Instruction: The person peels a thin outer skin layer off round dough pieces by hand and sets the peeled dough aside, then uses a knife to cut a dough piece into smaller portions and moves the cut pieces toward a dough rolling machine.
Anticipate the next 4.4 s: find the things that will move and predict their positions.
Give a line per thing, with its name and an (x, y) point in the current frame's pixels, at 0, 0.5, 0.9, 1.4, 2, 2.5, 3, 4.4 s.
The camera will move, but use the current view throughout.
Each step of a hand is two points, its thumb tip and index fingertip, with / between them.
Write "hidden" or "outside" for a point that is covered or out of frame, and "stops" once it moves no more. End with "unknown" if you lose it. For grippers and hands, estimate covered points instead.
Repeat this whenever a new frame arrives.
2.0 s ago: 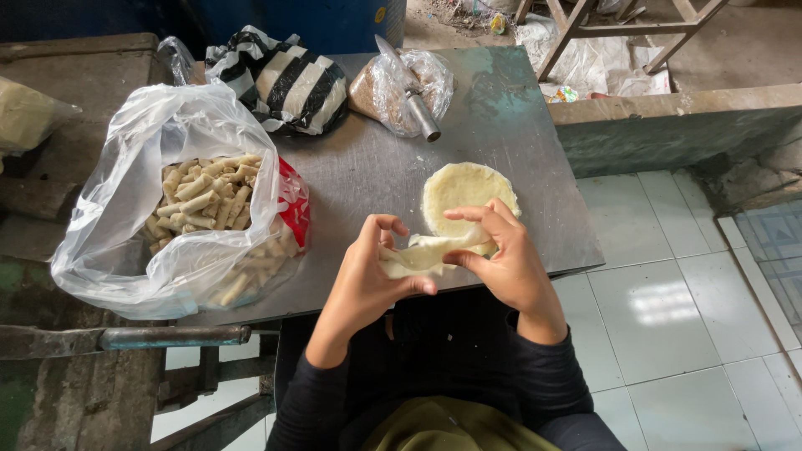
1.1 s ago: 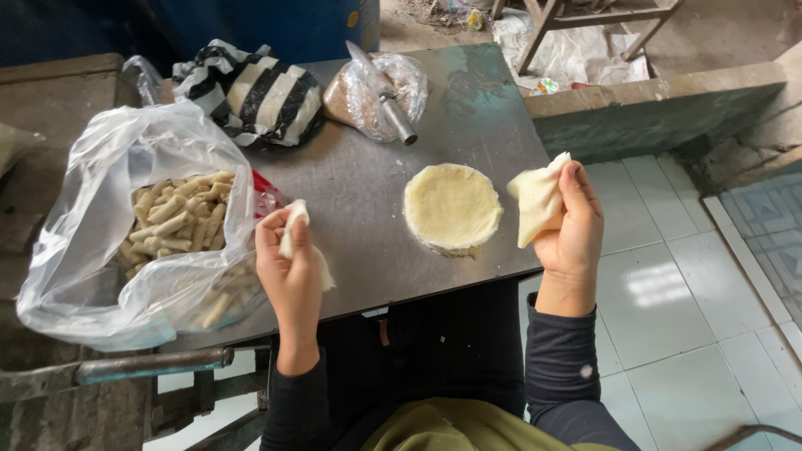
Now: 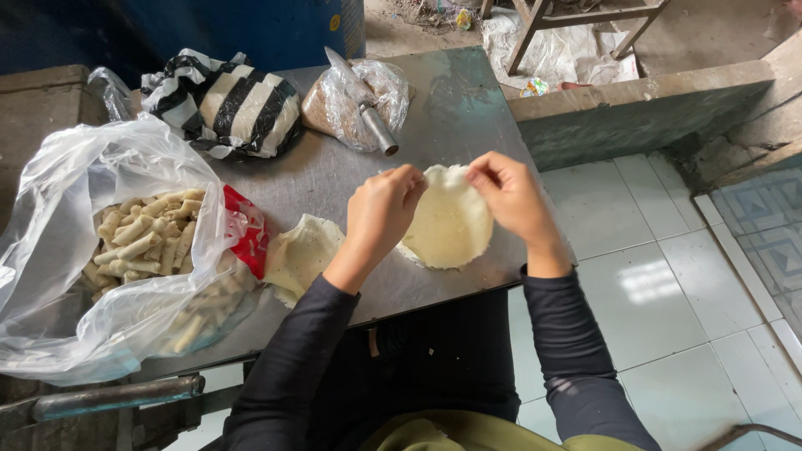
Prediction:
metal-handled kitchen knife: (363, 103) (363, 103) (363, 103) (363, 103) (363, 103) (363, 103) (357, 93) (456, 236)
thin round dough sheet: (449, 217) (439, 220) (416, 216) hidden hidden hidden hidden hidden
thin round dough sheet: (303, 256) (303, 256) (322, 263) (412, 213) (447, 221) (440, 218) hidden hidden
left hand: (424, 183)/(417, 183) (418, 190)/(410, 177) (309, 232)/(303, 226) (402, 194)/(392, 178) (428, 176)/(420, 169) (413, 182)/(406, 183) (414, 177)/(408, 172) (405, 216)/(476, 176)
right hand: (466, 172)/(468, 178) (452, 181)/(460, 178) (408, 217)/(416, 197) (445, 189)/(446, 181) (474, 168)/(471, 171) (446, 178)/(458, 174) (360, 138)/(362, 89) (462, 260)/(460, 227)

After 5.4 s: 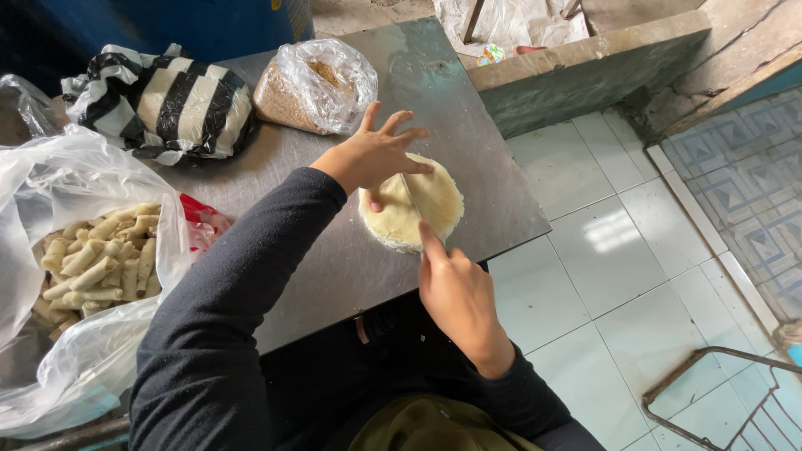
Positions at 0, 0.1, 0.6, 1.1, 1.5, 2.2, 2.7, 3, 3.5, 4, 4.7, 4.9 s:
metal-handled kitchen knife: (419, 218) (411, 204) (413, 198) (417, 208) (409, 196) (423, 228) (420, 226) (428, 238) (432, 252) (433, 252) (476, 287) (449, 260)
right hand: (427, 257)/(425, 224) (418, 242)/(416, 208) (415, 233)/(413, 195) (423, 244)/(419, 211) (414, 235)/(413, 196) (432, 274)/(430, 237) (423, 270)/(423, 230) (436, 288)/(435, 247) (439, 302)/(439, 260) (440, 296)/(441, 259) (498, 348)/(495, 307) (463, 305)/(459, 269)

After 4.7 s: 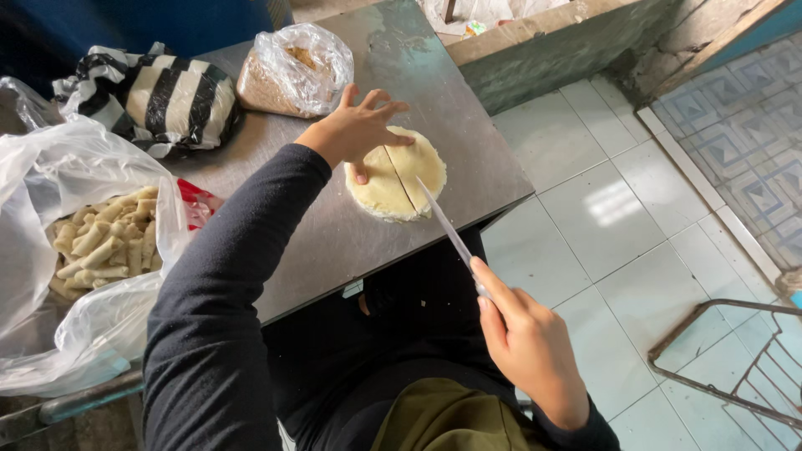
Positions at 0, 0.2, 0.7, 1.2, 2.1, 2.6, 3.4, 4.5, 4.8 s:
metal-handled kitchen knife: (456, 241) (430, 219) (395, 167) (400, 179) (444, 250) (409, 181) (396, 174) (274, 186) (272, 221)
left hand: (356, 192)/(419, 147) (356, 190)/(420, 147) (355, 193)/(419, 146) (354, 195)/(417, 150) (355, 190)/(418, 135) (381, 126)/(371, 124) (381, 131)/(371, 129) (273, 212)/(253, 198) (327, 167)/(323, 127)
right hand: (484, 299)/(477, 260) (448, 263)/(442, 228) (402, 204)/(398, 167) (409, 221)/(407, 185) (476, 307)/(465, 265) (422, 212)/(418, 180) (406, 213)/(403, 178) (426, 181)/(452, 176) (417, 179)/(440, 161)

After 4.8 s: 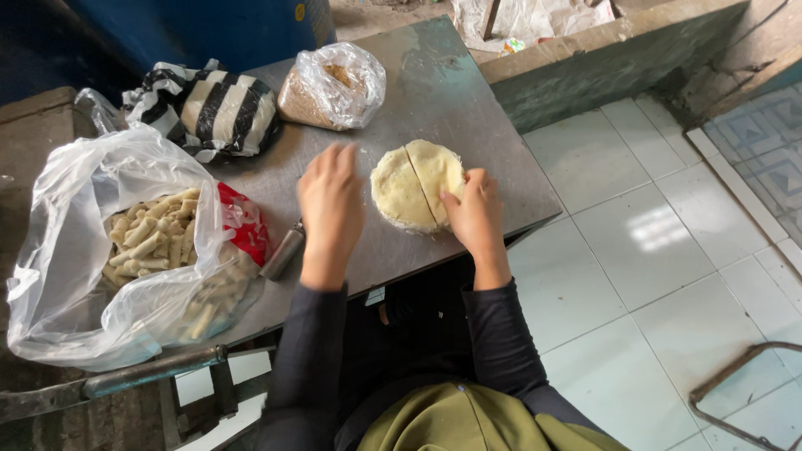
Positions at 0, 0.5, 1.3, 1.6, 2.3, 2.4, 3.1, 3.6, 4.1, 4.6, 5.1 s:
stack of dough sheets: (417, 187) (417, 187) (417, 187) (417, 187) (417, 187) (417, 187) (440, 202) (420, 204) (415, 203) (438, 170) (439, 174)
half-moon stack of dough sheets: (439, 178) (443, 175) (464, 141) (395, 176) (390, 196) (391, 196) (392, 192) (393, 190) (399, 184) (428, 158) (430, 162)
left hand: (355, 178)/(354, 141) (438, 198)/(463, 164) (448, 133)/(428, 114) (392, 194)/(381, 195) (386, 219)/(375, 220) (388, 219)/(378, 221) (397, 200)/(368, 210) (406, 202)/(365, 201) (411, 202)/(377, 192) (442, 174)/(420, 163) (424, 176)/(397, 179)
right hand: (442, 193)/(466, 176) (440, 187)/(455, 168) (485, 139)/(475, 130) (383, 150)/(375, 148) (370, 178)/(362, 168) (372, 180)/(364, 171) (402, 197)/(385, 184) (405, 196)/(391, 184) (414, 191)/(387, 183) (442, 165)/(427, 150) (436, 156)/(452, 153)

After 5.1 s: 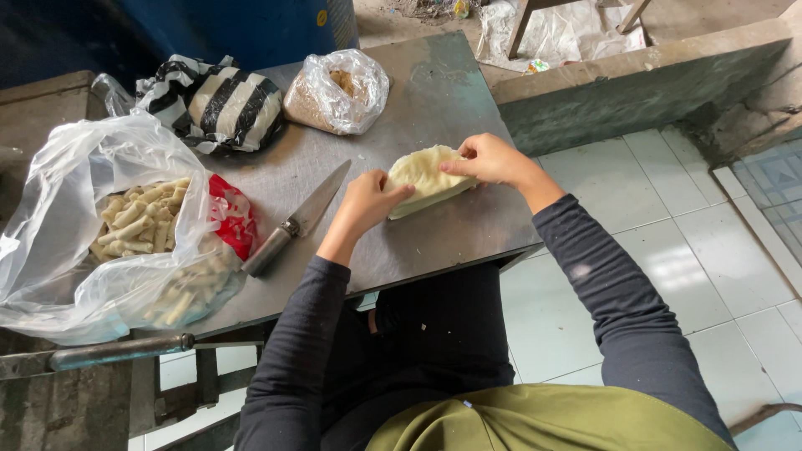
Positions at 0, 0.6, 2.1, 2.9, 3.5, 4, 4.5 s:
metal-handled kitchen knife: (294, 222) (311, 210) (439, 194) (431, 191) (435, 195) (440, 204) (438, 204)
left hand: (418, 185)/(391, 185) (315, 213)/(283, 197) (401, 197)/(471, 166) (400, 212)/(457, 186) (405, 210)/(459, 183) stops
right hand: (432, 166)/(451, 165) (410, 208)/(415, 182) (451, 233)/(449, 198) (446, 238)/(442, 200) (447, 243)/(442, 203) (455, 258)/(449, 217) (453, 255)/(447, 215)

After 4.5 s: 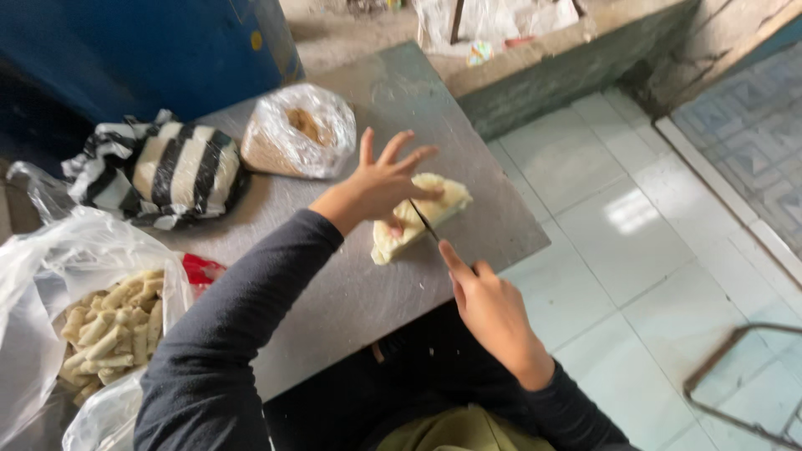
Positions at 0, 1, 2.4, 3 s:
metal-handled kitchen knife: (432, 233) (419, 214) (417, 213) (423, 219)
right hand: (454, 277)/(441, 239) (432, 248)/(423, 214) (427, 248)/(420, 213) (435, 255)/(428, 222)

